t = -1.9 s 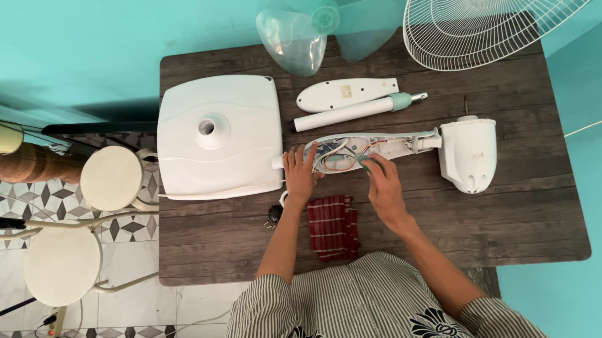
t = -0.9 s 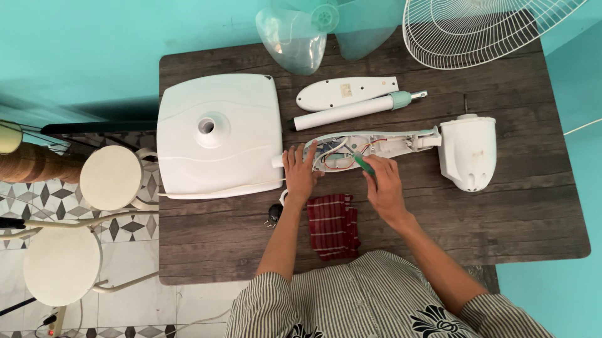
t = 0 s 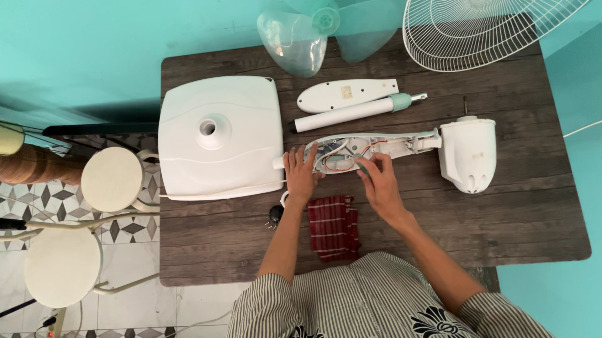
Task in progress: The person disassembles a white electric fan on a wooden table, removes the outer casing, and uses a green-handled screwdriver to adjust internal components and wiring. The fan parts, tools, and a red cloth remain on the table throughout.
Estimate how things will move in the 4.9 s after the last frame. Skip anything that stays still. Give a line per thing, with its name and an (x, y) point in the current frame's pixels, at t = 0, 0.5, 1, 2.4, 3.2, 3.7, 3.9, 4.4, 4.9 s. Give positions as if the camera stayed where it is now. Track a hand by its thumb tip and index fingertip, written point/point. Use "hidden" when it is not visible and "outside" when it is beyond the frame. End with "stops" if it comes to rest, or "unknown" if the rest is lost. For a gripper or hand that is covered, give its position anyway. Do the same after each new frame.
right hand: (359, 173)/(357, 159) (364, 175)/(366, 158) (359, 174)/(362, 164) (364, 173)/(369, 156) (358, 171)/(361, 157) (363, 173)/(362, 157) (359, 175)/(360, 158) (360, 168)/(367, 151) (367, 173)/(358, 154)

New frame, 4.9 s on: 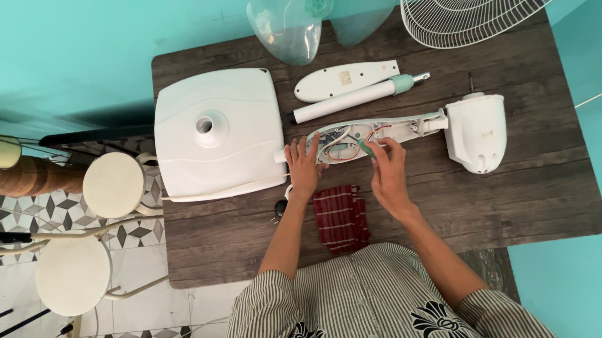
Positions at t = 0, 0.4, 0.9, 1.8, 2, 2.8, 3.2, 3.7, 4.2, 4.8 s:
right hand: (376, 163)/(366, 144) (370, 160)/(366, 144) (373, 160)/(376, 141) (372, 159)/(372, 146) (374, 160)/(372, 146) (382, 166)/(370, 158) (382, 165)/(373, 156) (379, 162)/(372, 155) (373, 165)/(365, 154) (368, 161)/(378, 146)

